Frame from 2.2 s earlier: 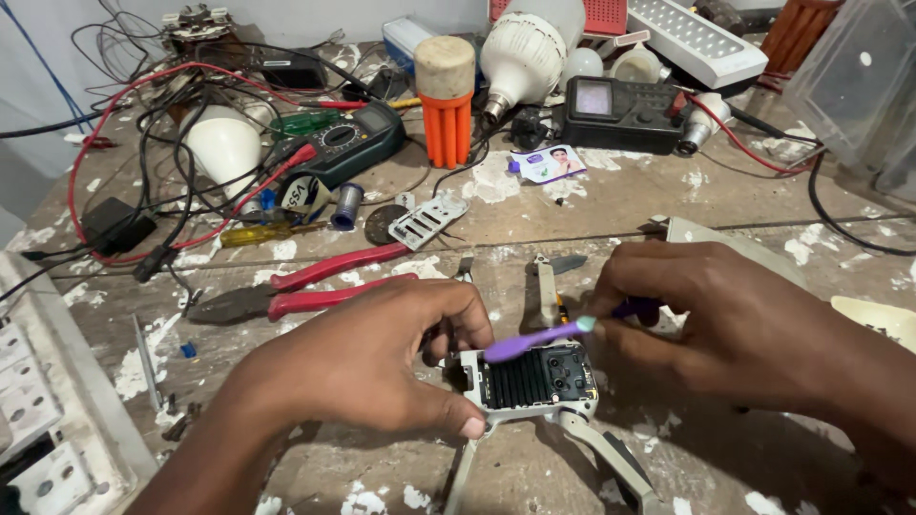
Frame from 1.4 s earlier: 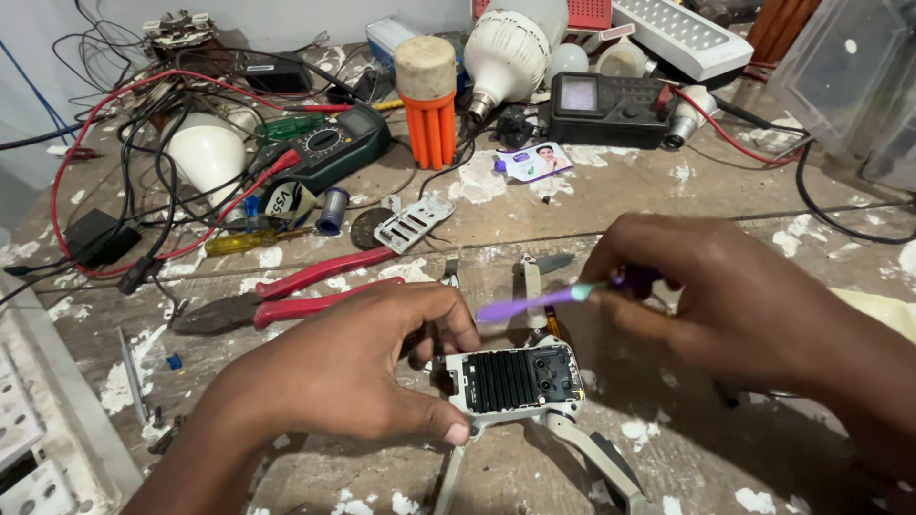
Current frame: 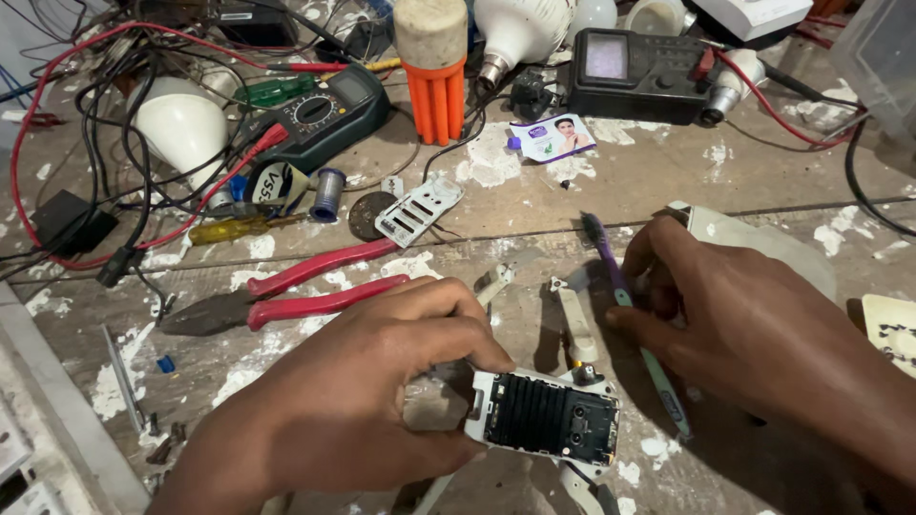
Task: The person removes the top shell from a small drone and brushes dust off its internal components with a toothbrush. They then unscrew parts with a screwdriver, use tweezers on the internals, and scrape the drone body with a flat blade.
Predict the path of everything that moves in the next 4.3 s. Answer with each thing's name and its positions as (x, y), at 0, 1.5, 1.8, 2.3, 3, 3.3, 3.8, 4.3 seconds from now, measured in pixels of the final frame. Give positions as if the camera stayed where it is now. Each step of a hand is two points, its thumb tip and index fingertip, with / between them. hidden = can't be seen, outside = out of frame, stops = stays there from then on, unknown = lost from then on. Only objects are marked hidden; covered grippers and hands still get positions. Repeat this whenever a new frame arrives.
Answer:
orange precision screwdriver: hidden hidden hidden hidden (621, 413) (766, 354) (547, 238) (573, 274)
left hand: (469, 456)/(494, 381) (471, 450)/(495, 346) (418, 243)/(403, 236) (411, 227)/(387, 233) (450, 316)/(453, 282) (456, 360)/(472, 308) (454, 334)/(461, 303) (468, 450)/(489, 367)
right hand: (627, 326)/(657, 287) (645, 251)/(659, 236) (646, 247)/(660, 224) (631, 351)/(612, 327) (655, 400)/(608, 370) (731, 336)/(696, 304) (550, 234)/(554, 195) (585, 264)/(595, 182)

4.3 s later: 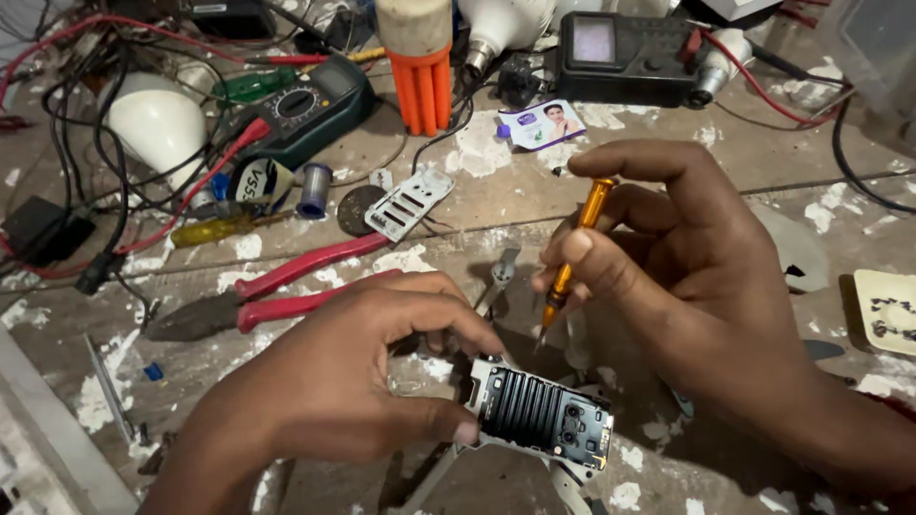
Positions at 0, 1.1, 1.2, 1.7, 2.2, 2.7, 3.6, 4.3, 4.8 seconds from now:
orange precision screwdriver: (571, 260) (541, 301) (542, 301) (534, 316) (521, 319) (506, 320) hidden (458, 327) (467, 318)
left hand: (469, 444)/(487, 359) (471, 445)/(475, 365) (470, 445)/(474, 365) (463, 443)/(465, 364) (459, 352)/(457, 212) (519, 322)/(523, 280) (503, 323)/(491, 313) (513, 350)/(454, 307) (493, 336)/(428, 268)
right hand: (580, 250)/(588, 168) (556, 312)/(557, 269) (556, 315)/(558, 271) (539, 337)/(527, 297) (524, 343)/(509, 325) (508, 346)/(499, 311) (689, 81)/(741, 13) (568, 212)/(604, 100) (572, 206)/(609, 100)

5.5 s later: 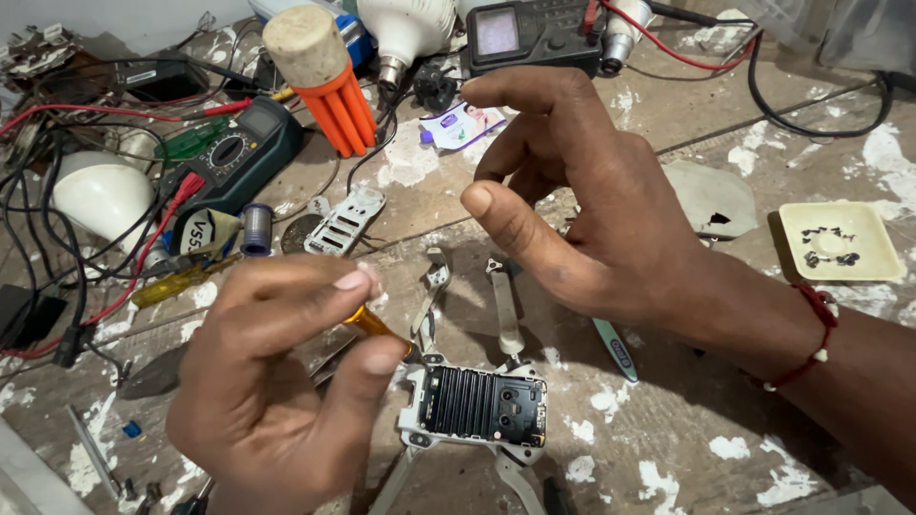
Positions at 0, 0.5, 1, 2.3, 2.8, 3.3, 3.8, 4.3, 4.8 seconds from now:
orange precision screwdriver: (378, 328) (379, 329) (371, 328) (381, 341) (384, 341) (385, 337) (387, 342) (381, 345) (375, 355)
left hand: (393, 331)/(337, 295) (372, 340)/(334, 298) (379, 328)/(329, 289) (382, 336)/(358, 307) (374, 343)/(360, 300) (373, 345)/(358, 287) (388, 350)/(373, 292) (412, 350)/(383, 292) (409, 352)/(377, 302)

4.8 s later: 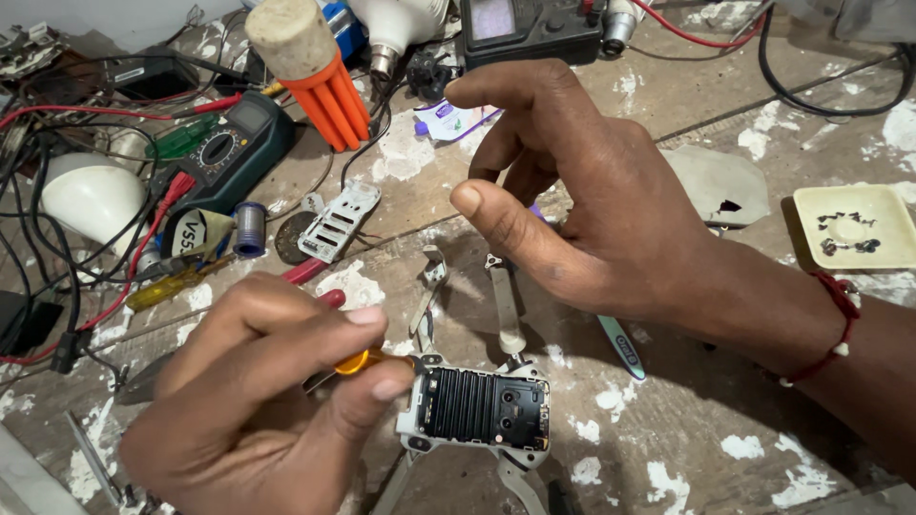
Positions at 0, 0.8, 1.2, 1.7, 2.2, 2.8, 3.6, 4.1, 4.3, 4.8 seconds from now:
orange precision screwdriver: (369, 359) (354, 352) (365, 344) (353, 350) (348, 349) (347, 343) (340, 332) (264, 283) (270, 283) (293, 306)
left hand: (405, 354)/(369, 303) (398, 356)/(359, 300) (392, 353)/(357, 286) (386, 350)/(354, 291) (383, 340)/(334, 287) (329, 321)/(298, 272) (327, 290)/(284, 257) (210, 231)/(184, 215) (221, 237)/(192, 216) (250, 257)/(222, 227)
right hand: (458, 196)/(457, 82) (459, 203)/(461, 91) (459, 205)/(456, 90) (458, 209)/(455, 96) (458, 210)/(455, 96) (446, 214)/(439, 118) (447, 225)/(449, 194) (486, 460)/(468, 347) (492, 512)/(448, 341) (475, 442)/(456, 342)

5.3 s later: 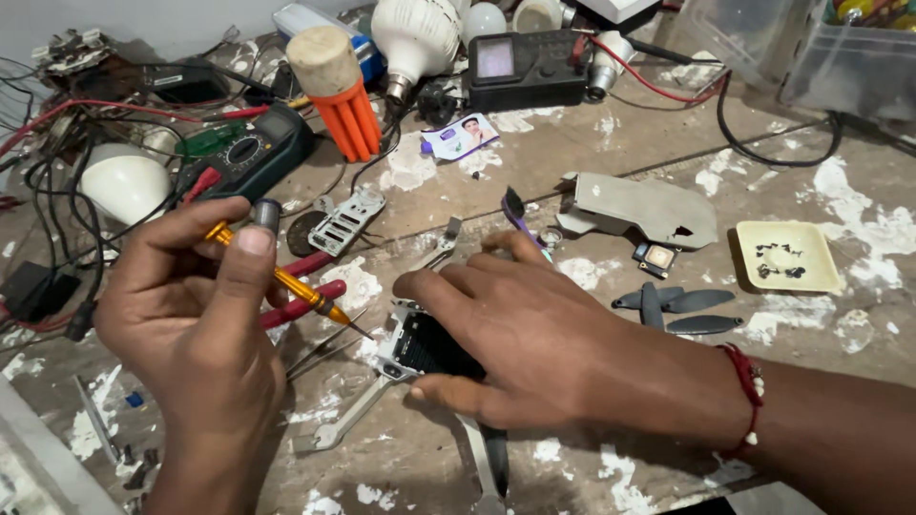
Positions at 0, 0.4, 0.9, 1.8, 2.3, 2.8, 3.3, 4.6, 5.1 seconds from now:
orange precision screwdriver: (289, 280) (316, 279) (335, 304) (353, 321) (353, 320) (358, 324) (360, 312) (352, 332) (355, 330)
left hand: (256, 235)/(231, 215) (290, 250)/(259, 218) (321, 284)/(304, 243) (362, 318)/(349, 268) (364, 322)/(353, 273) (381, 330)/(356, 279) (338, 310)/(335, 266) (334, 311)/(309, 308) (355, 316)/(307, 334)
right hand: (430, 390)/(423, 292) (477, 199)/(484, 154) (473, 196)/(481, 156) (472, 200)/(480, 160) (471, 203)/(479, 161) (469, 207)/(477, 162) (456, 340)/(459, 328) (446, 337)/(446, 317) (445, 341)/(443, 319)

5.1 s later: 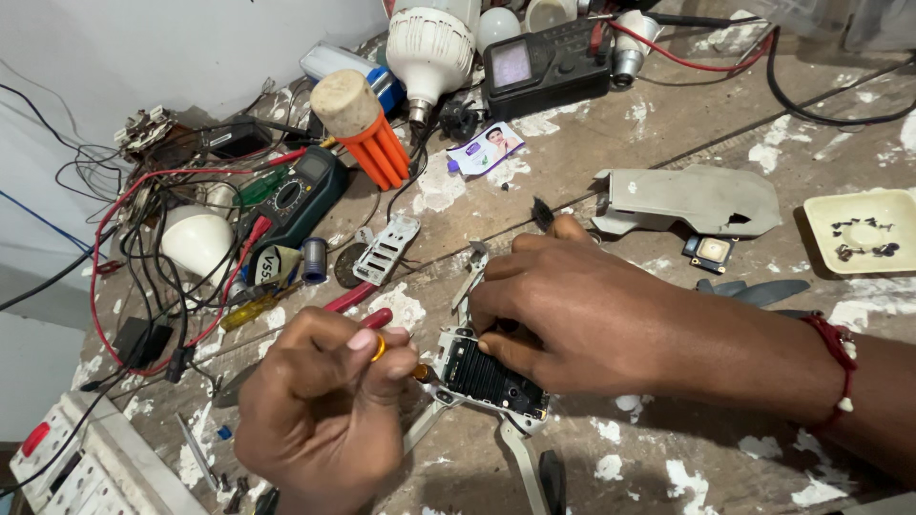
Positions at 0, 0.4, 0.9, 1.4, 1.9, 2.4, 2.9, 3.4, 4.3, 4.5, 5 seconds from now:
orange precision screwdriver: (401, 360) (402, 353) (397, 362) (401, 354) (402, 350) (402, 349) (395, 359) (399, 345) (406, 342) (400, 351) (390, 357)
left hand: (399, 347)/(357, 369) (379, 345)/(349, 343) (398, 335)/(338, 362) (385, 334)/(349, 338) (409, 331)/(346, 326) (412, 347)/(369, 330) (392, 340)/(343, 345) (378, 322)/(355, 318) (400, 345)/(379, 317) (389, 324)/(349, 316) (381, 326)/(321, 335)

